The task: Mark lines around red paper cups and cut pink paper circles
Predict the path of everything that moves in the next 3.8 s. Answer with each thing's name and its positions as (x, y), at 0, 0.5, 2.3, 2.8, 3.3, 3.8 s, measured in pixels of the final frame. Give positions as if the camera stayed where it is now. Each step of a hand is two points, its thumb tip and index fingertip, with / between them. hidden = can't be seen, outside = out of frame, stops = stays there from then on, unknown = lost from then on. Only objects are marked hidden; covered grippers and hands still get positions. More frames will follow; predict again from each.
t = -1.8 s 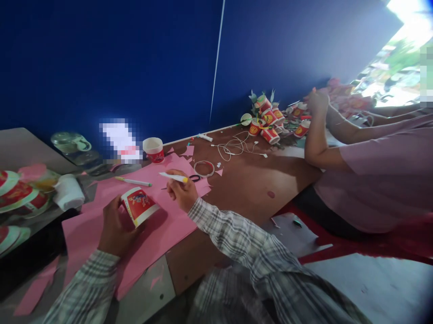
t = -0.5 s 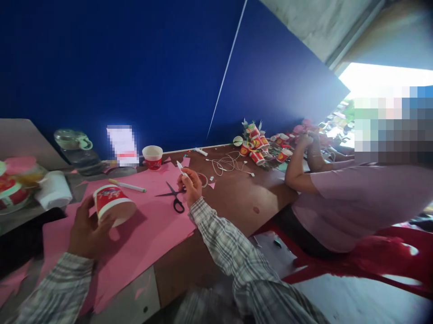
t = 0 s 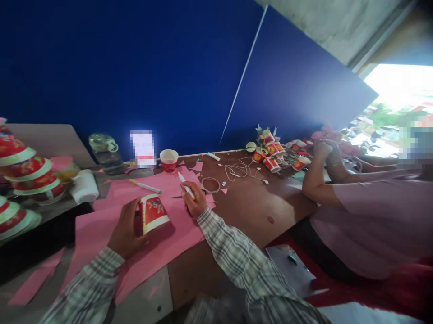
white marker with yellow end: (187, 186) (179, 193) (182, 190) (182, 190) (183, 190) (178, 195)
right hand: (184, 192)/(182, 185) (176, 202)/(172, 193) (177, 198)/(174, 188) (177, 198)/(174, 188) (177, 195)/(175, 187) (177, 207)/(171, 196)

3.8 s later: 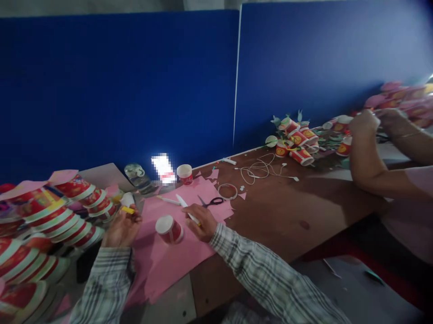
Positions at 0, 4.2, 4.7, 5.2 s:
red patterned paper cup: (169, 229) (160, 224) stops
white marker with yellow end: (187, 209) (150, 203) stops
white marker with green end: (170, 201) (183, 198) (188, 214) (181, 232)
yellow marker cap: (128, 211) (141, 200) stops
left hand: (124, 210)/(129, 206) (158, 229)/(161, 214) (155, 228)/(163, 214) (156, 224)/(163, 212)
right hand: (187, 220)/(181, 210) (180, 210)/(177, 193) (181, 218)/(176, 212) (172, 238)/(166, 229)

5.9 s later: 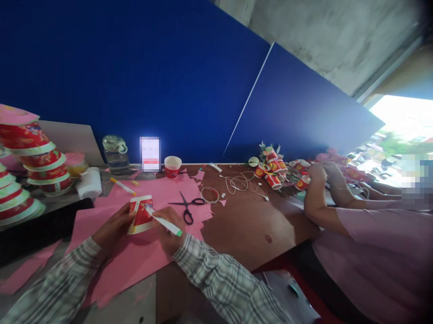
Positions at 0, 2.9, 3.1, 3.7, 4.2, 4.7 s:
white marker with green end: (166, 224) hidden (166, 220) (166, 219) (167, 219) (170, 216)

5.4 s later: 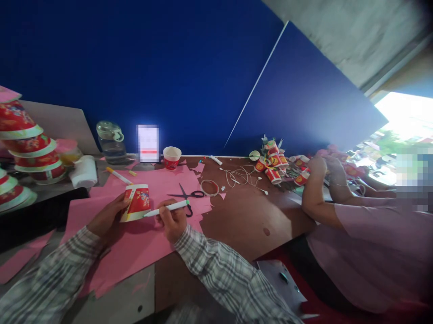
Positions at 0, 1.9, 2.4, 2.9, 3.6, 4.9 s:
right hand: (161, 207)/(157, 209) (157, 210)/(151, 208) (156, 211)/(150, 210) (157, 210)/(152, 209) (161, 205)/(156, 204) (155, 213)/(150, 210)

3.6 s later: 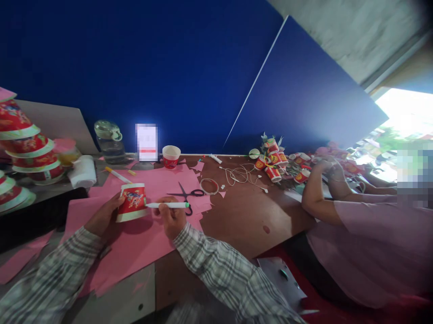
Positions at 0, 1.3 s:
white marker with green end: (168, 205) (162, 213)
right hand: (161, 204)/(156, 203) (154, 213)/(150, 209)

